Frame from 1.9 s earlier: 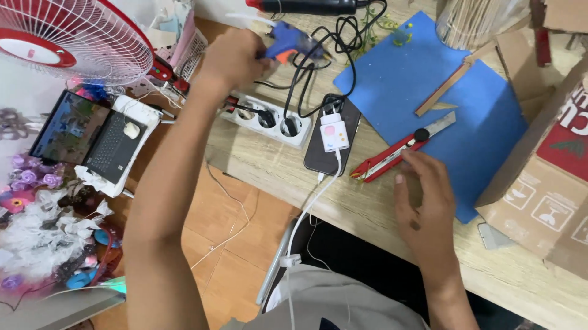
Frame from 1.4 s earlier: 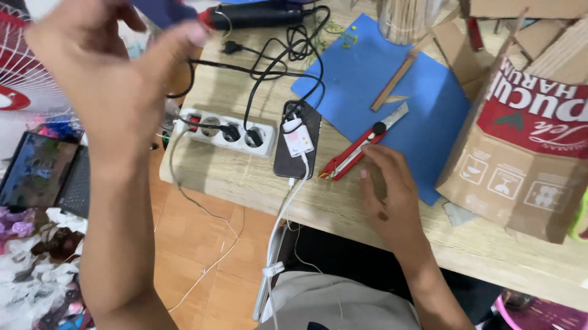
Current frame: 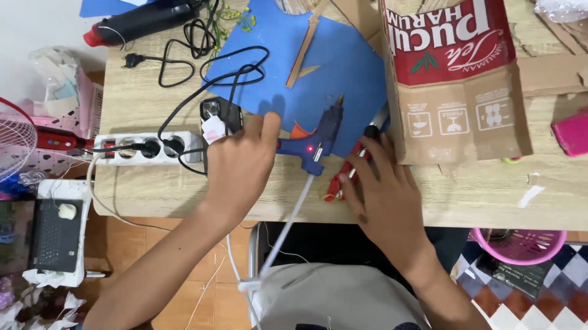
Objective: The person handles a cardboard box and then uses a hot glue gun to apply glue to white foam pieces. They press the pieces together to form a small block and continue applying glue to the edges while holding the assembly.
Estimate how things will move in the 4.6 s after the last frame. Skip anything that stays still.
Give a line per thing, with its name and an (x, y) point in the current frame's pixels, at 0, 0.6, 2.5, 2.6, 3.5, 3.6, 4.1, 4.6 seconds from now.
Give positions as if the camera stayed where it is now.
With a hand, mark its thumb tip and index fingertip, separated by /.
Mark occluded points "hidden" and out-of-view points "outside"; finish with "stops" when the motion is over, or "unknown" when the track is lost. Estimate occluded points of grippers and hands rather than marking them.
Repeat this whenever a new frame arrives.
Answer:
red and brown printed cardboard box: (452, 78) (452, 78) (428, 96) (435, 79) (346, 110) (347, 111) (378, 133) (368, 141)
red utility knife: (355, 160) (364, 156) (392, 152) (392, 152) hidden hidden hidden hidden
left hand: (243, 136)/(261, 132) (168, 186)/(156, 180) unknown
right hand: (342, 176)/(348, 159) (372, 179)/(366, 168) (424, 164)/(427, 150) (432, 166)/(440, 159) (448, 214)/(433, 198) (457, 180)/(501, 157) (477, 167)/(459, 158) (456, 171)/(454, 164)

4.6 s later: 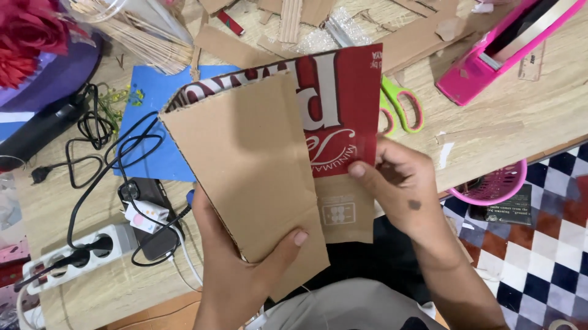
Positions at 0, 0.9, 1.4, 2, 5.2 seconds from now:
red and brown printed cardboard box: (283, 160) (295, 159) (287, 157) (329, 156) (325, 71)
left hand: (300, 232)/(225, 174) (303, 232)/(236, 170) (303, 231)/(229, 171) (326, 225)/(262, 153) (107, 292)/(122, 287)
right hand: (351, 165)/(348, 159) (351, 187)/(350, 177) (348, 194)/(346, 179) (432, 187)/(397, 161) (234, 109)/(234, 64)

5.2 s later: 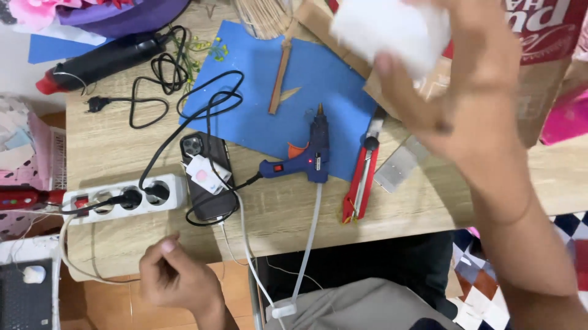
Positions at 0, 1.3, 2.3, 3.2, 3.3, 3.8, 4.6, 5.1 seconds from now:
red utility knife: (363, 172) (354, 150) (347, 99) stops
white foam piece: (388, 29) (302, 216) (361, 214) (362, 207) (363, 212) (385, 205) (394, 169) (392, 169)
white foam piece: (388, 44) (305, 228) (363, 224) (364, 221) (362, 222) (383, 213) (391, 174) (390, 175)
left hand: (168, 244)/(177, 242) (296, 234)/(280, 222) (345, 237)/(346, 206) (362, 219)/(347, 195) (371, 221)/(354, 196) (403, 238)/(365, 177) (363, 208)/(366, 151) (373, 210)/(367, 151)
right hand: (388, 92)/(409, 47) (350, 153)/(349, 119) (379, 215)/(360, 197) (366, 232)/(367, 193) (363, 223)/(367, 196) (395, 233)/(404, 204) (390, 184)/(392, 161) (390, 183)/(387, 163)

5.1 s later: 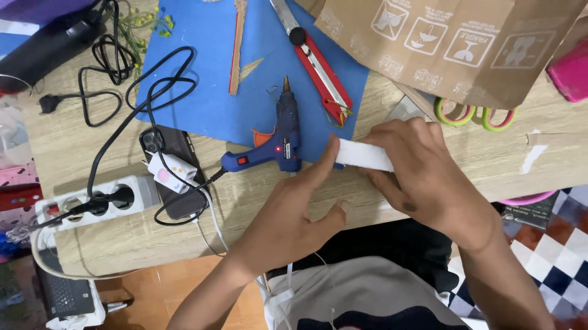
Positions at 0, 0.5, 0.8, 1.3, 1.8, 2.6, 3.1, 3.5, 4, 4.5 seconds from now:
blue hot glue gun: (281, 140) (281, 140) (281, 140) (281, 140) (281, 140) (166, 126) (189, 199) (271, 202) (275, 189) (274, 184)
white foam piece: (366, 155) (378, 183) (380, 192) (356, 203) (357, 199) (353, 196) (316, 152) (311, 138) (338, 116) (365, 91)
white foam piece: (364, 161) (374, 188) (376, 195) hidden hidden hidden hidden (310, 144) (315, 146) (315, 146)
left hand: (341, 207)/(337, 135) (361, 214)/(348, 158) (362, 222)/(358, 168) (345, 220)/(337, 184) (333, 219)/(328, 168) (199, 137)/(206, 132) (216, 202)/(229, 213) (282, 207)/(277, 182) (283, 200)/(284, 186) (287, 189)/(282, 179)
right hand: (366, 169)/(360, 147) (370, 192)/(373, 189) (381, 220)/(375, 194) (352, 216)/(351, 208) (355, 217)/(351, 204) (349, 213)/(360, 177) (317, 177)/(319, 124) (307, 160)/(303, 116) (335, 133)/(351, 89) (361, 108)/(371, 92)

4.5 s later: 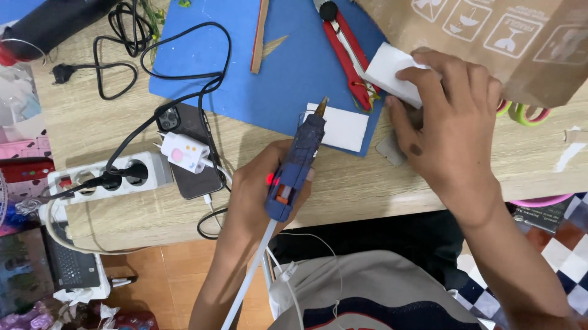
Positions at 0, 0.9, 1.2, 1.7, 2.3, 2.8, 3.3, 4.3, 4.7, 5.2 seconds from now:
blue hot glue gun: (296, 167) (286, 156) (316, 167) (333, 169) (327, 169) (312, 160) (266, 108) (327, 138) (229, 132) (258, 162)
white foam piece: (398, 74) (384, 91) (385, 88) (383, 90) (385, 90) (385, 92) (385, 93) (382, 92) (386, 92) (389, 89)
left hand: (309, 173)/(304, 162) (311, 171)/(295, 161) (334, 177)/(301, 180) (343, 168)/(299, 189) (338, 169)/(291, 188) (312, 168)/(311, 159) (285, 167)/(271, 105) (291, 187)/(302, 126) (274, 177)/(238, 154) (270, 190)/(282, 187)
right hand: (392, 93)/(406, 76) (345, 147)/(363, 107) (349, 153)/(361, 114) (358, 159)/(360, 117) (356, 160)/(363, 117) (355, 160)/(362, 118) (355, 159)/(361, 118) (361, 157)/(358, 122) (357, 160)/(360, 119) (358, 154)/(362, 117)

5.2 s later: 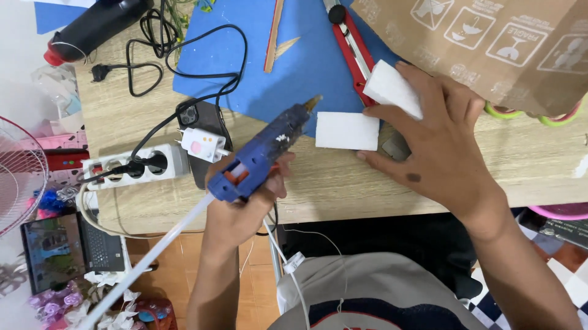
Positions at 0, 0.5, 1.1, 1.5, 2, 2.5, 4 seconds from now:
blue hot glue gun: (260, 154) (286, 176) (287, 200) (299, 192) (303, 186) (308, 184) (311, 179)
left hand: (273, 182)/(284, 180) (311, 178)/(291, 188) (289, 190)/(276, 217) (307, 187)/(294, 195) (313, 181)/(307, 189) (316, 182)/(305, 194) (324, 180)/(314, 189)

